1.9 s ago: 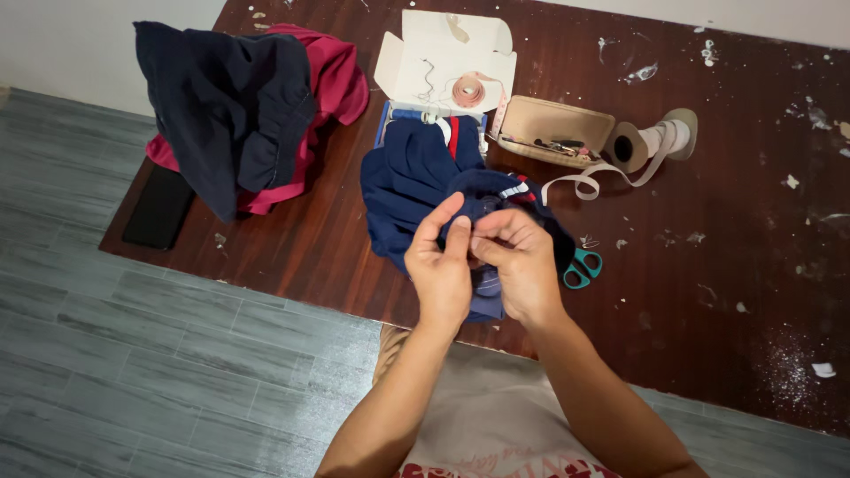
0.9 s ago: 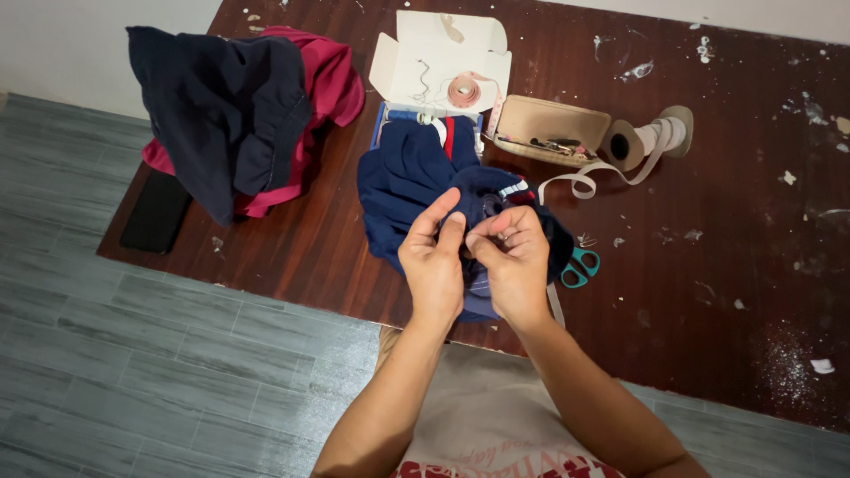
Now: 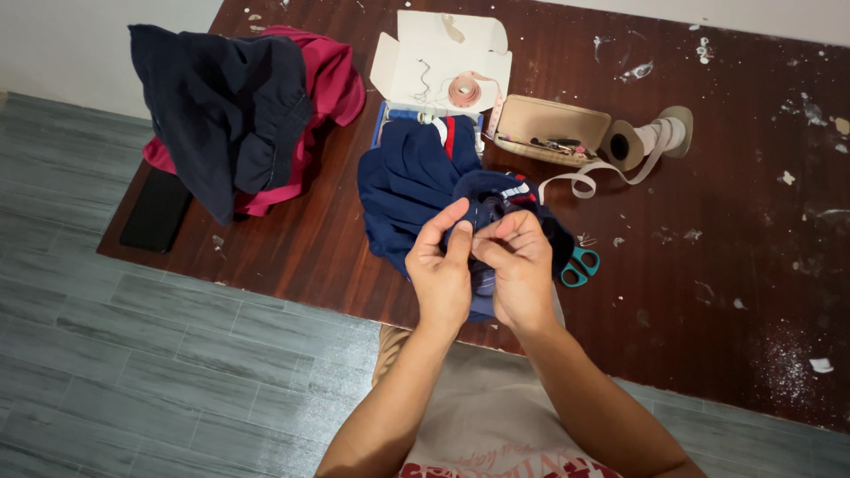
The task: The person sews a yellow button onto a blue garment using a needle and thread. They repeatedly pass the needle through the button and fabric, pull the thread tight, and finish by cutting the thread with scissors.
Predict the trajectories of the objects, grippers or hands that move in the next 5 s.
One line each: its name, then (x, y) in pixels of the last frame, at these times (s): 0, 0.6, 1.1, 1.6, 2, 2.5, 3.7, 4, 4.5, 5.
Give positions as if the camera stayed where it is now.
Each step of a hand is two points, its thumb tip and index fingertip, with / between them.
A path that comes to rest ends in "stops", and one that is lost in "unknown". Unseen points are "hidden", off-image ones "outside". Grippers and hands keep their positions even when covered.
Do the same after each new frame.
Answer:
sewing needle with thread: (474, 232) (476, 221) (486, 209) (551, 136) (594, 77) (609, 43) (470, 227) stops
left hand: (466, 224)/(463, 204) (460, 228)/(461, 212) (471, 232)/(465, 220) (470, 233)/(461, 216) (459, 241)/(454, 212) (459, 231)/(456, 209) (458, 221)/(458, 198) stops
right hand: (478, 241)/(501, 230) (484, 231)/(492, 216) (488, 207)/(487, 204) (561, 132)/(551, 142) (592, 80)/(599, 80) (612, 40)/(616, 45) (474, 238)/(474, 233) (474, 238)/(472, 233) stops

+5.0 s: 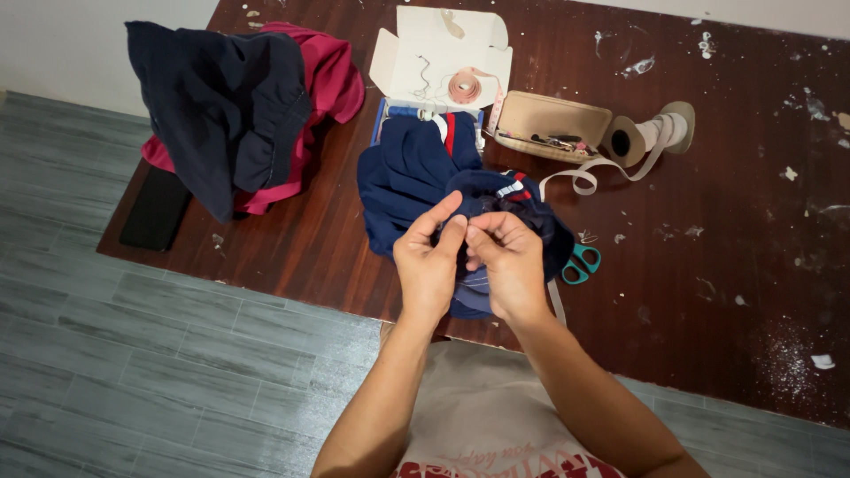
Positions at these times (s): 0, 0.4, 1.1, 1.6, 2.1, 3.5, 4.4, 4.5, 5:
navy blue garment with red and white trim: (457, 215) (457, 214) (457, 216) (456, 216) (458, 216) (456, 212) (464, 194) stops
sewing needle with thread: (467, 223) (473, 221) (471, 225) (476, 212) (505, 176) hidden hidden hidden hidden
left hand: (460, 220)/(457, 197) (465, 220)/(464, 198) (465, 216)/(464, 196) (465, 219)/(447, 185) (470, 229)/(448, 193) (507, 150)/(516, 125) (500, 168)/(503, 168) (507, 156)/(518, 140) (518, 148)/(515, 148)
right hand: (470, 231)/(472, 226) (474, 227)/(490, 225) (473, 230)/(489, 230) (481, 223)/(493, 210) (510, 174)/(510, 176) (504, 222)/(516, 214) (506, 238)/(519, 225) stops

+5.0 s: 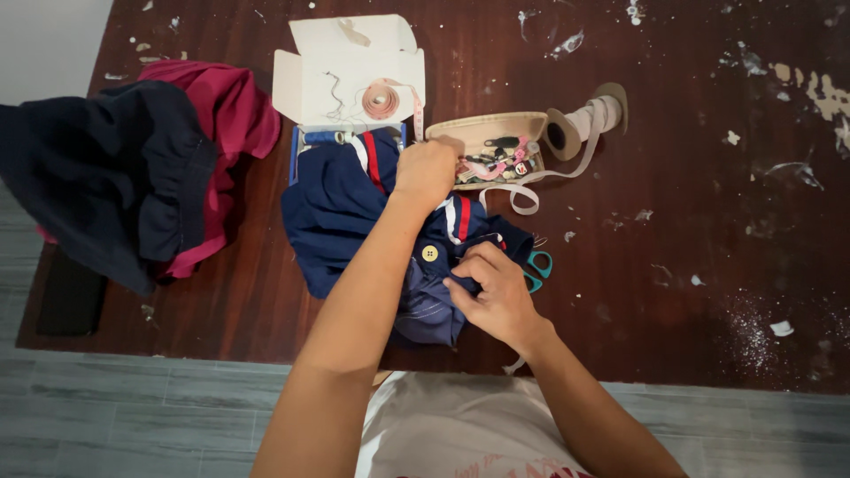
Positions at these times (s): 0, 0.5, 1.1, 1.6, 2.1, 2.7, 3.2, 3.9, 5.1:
navy blue garment with red and white trim: (401, 239) (384, 249) (367, 296) (356, 315) (356, 313) (356, 320) (363, 304) (365, 299) (357, 308)
sewing needle with thread: hidden hidden (380, 253) (361, 274) (372, 277) (374, 282) (379, 280) (384, 277) (397, 342)
yellow four-hole button: hidden (434, 154) (378, 294) (347, 301) (354, 304) (379, 317) (390, 323) (392, 317) (386, 332)
left hand: (454, 163)/(452, 162) (427, 154)/(419, 157) (375, 292)/(369, 294) (339, 298)/(337, 298) (345, 301)/(345, 301) (377, 315)/(364, 319) (386, 325)/(362, 329) (387, 329)/(384, 310) (379, 332)/(385, 321)
right hand: (449, 283)/(460, 272) (444, 255)/(450, 243) (398, 263)/(405, 260) (407, 307)/(385, 281) (406, 316)/(393, 300) (407, 320)/(399, 301) (405, 333)/(388, 299) (402, 319)/(412, 305) (420, 343)/(411, 337)

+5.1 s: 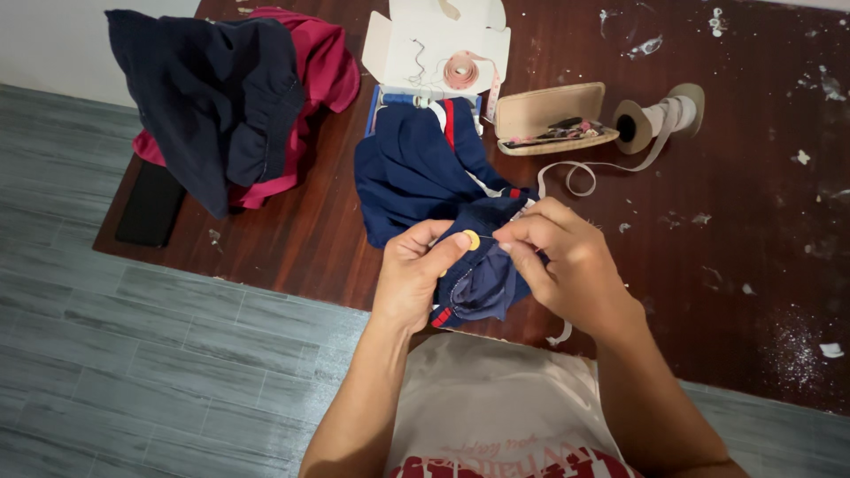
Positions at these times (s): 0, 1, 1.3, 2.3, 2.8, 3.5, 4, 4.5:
navy blue garment with red and white trim: (449, 214) (450, 212) (450, 212) (456, 211) (453, 222) (479, 270) stops
sewing needle with thread: (489, 238) (491, 240) (492, 241) (533, 247) (526, 189) (526, 131) (465, 205) (583, 97)
yellow four-hole button: (470, 240) (475, 243) (479, 245) (517, 261) (508, 193) (469, 190) (454, 192) (440, 194)
left hand: (465, 238)/(470, 231) (469, 242)/(477, 236) (473, 244)/(479, 239) (505, 260)/(511, 254) (495, 191)/(502, 179) (467, 188)/(467, 184) (465, 204)/(466, 205) (440, 191)/(438, 195)
right hand: (508, 244)/(504, 233) (506, 241)/(503, 240) (506, 244)/(505, 243) (491, 189)/(481, 159) (482, 187)/(460, 146) (521, 146)/(520, 130) (474, 206)/(473, 197) (580, 101)/(573, 104)

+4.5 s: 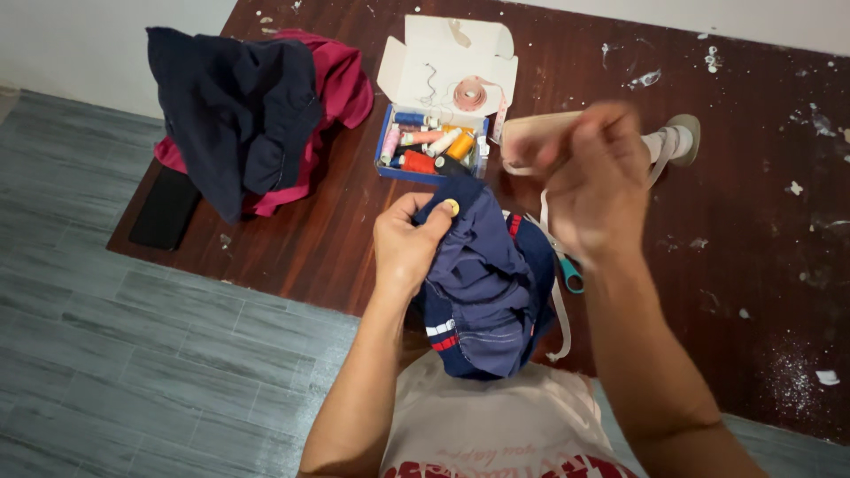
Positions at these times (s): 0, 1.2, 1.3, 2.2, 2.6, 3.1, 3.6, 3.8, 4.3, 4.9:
sewing needle with thread: (591, 119) (468, 210) (469, 210) (475, 216) (472, 215) (469, 195) (465, 198) (464, 196) (494, 142) (502, 80)
yellow four-hole button: (450, 207) (462, 205) (463, 205) (468, 212) (470, 213) (473, 217) (471, 218) (475, 217) (476, 226) (474, 231)
left hand: (450, 204)/(448, 208) (455, 205)/(458, 201) (458, 208)/(460, 201) (465, 218)/(460, 202) (461, 220)/(457, 202) (463, 219)/(461, 201) (464, 219)/(462, 206) (467, 219)/(464, 204) (477, 223)/(470, 218) (474, 229)/(467, 223)
right hand: (588, 123)/(582, 126) (483, 227)/(479, 210) (484, 225)/(480, 210) (486, 223)/(483, 214) (481, 217)/(481, 212) (482, 163)/(478, 170) (475, 192)/(469, 200) (478, 195)/(471, 197) (491, 119)/(482, 133) (503, 90)/(501, 80)

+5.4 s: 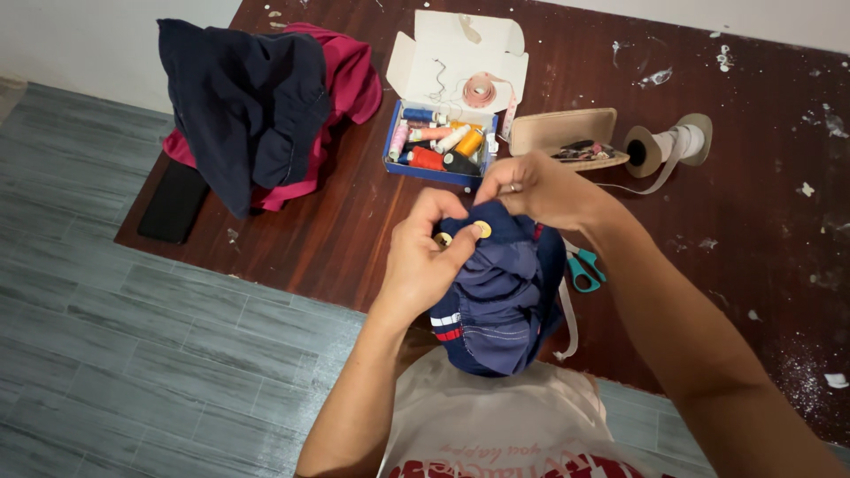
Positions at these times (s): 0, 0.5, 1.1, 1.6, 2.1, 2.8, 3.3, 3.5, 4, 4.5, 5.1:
sewing needle with thread: (478, 202) (499, 204) (507, 209) (510, 208) (511, 209) (502, 215) (492, 225) (484, 224) (606, 98) (482, 214) (481, 216)
yellow four-hole button: (482, 230) (482, 230) (485, 235) (487, 231) (489, 234) (490, 236) (488, 229) (482, 225) (465, 208) (472, 207) (474, 211)
left hand: (475, 229)/(460, 217) (471, 229)/(477, 224) (488, 248)/(480, 229) (489, 244)/(483, 225) (489, 247)/(484, 228) (492, 251)/(491, 228) (491, 241)/(487, 219) (486, 236)/(483, 215) (467, 216)/(459, 196) (471, 221)/(468, 200) (474, 223)/(471, 199)
right hand: (495, 212)/(484, 209) (502, 223)/(494, 224) (516, 229)/(503, 231) (503, 232)/(504, 227) (504, 234)/(506, 227) (510, 231)/(498, 207) (508, 233)/(509, 218) (490, 225)/(492, 221) (615, 102)/(605, 104) (494, 215)/(489, 209) (493, 223)/(492, 214)

